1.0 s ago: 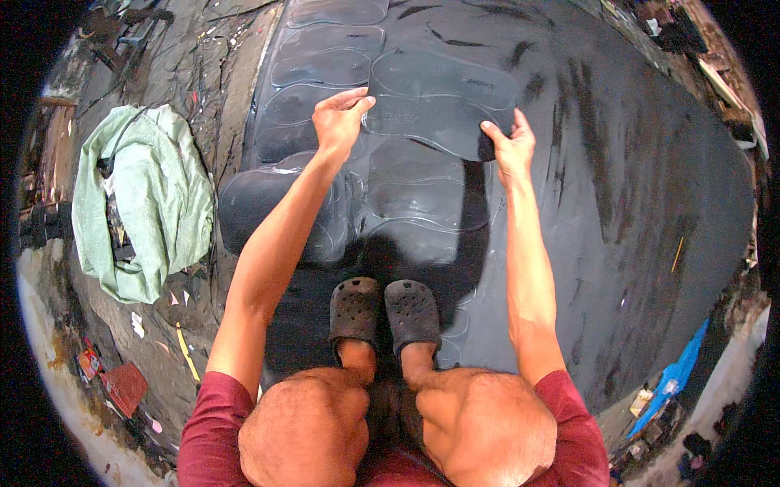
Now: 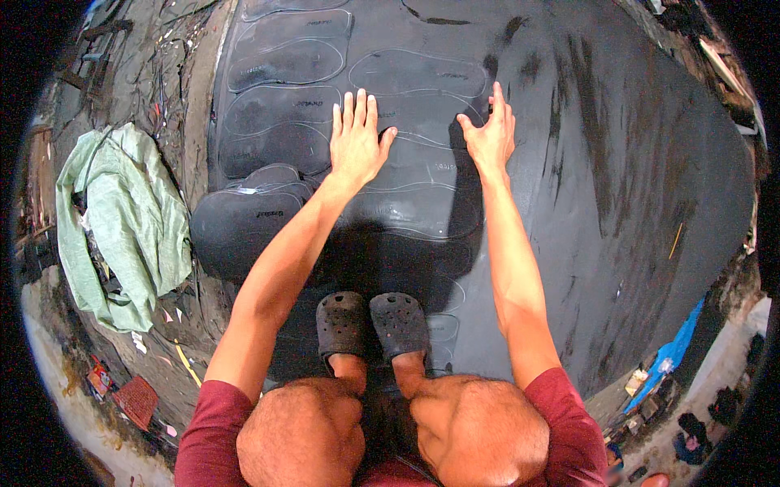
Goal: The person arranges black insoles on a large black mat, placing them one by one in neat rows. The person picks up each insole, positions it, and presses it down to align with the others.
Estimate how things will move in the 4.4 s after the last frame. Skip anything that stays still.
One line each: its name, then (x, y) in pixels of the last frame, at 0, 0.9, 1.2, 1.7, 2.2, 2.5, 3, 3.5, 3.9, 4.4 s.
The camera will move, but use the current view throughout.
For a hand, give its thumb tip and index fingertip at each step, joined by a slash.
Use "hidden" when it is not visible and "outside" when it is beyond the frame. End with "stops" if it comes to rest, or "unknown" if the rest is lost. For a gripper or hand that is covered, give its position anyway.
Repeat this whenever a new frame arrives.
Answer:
black double-insole rubber piece: (252, 231) (252, 231) (252, 231) (262, 230) (262, 231) (254, 237) (441, 91) (438, 14) (427, 28) (425, 28)
left hand: (390, 124)/(374, 95) (216, 251)/(200, 248) (220, 252)/(201, 251) (223, 246)/(204, 243) (224, 248)/(205, 241) (221, 251)/(211, 250) (366, 92)/(352, 33) (360, 14)/(350, 6) (364, 29)/(353, 23) (389, 52)/(366, 32)
right hand: (463, 118)/(495, 87) (430, 158)/(436, 136) (368, 241)/(366, 219) (366, 261)/(365, 238) (334, 284)/(328, 259) (360, 243)/(357, 214) (536, 132)/(493, 124) (482, 38)/(507, 28) (468, 41)/(489, 29) (465, 55)/(476, 38)

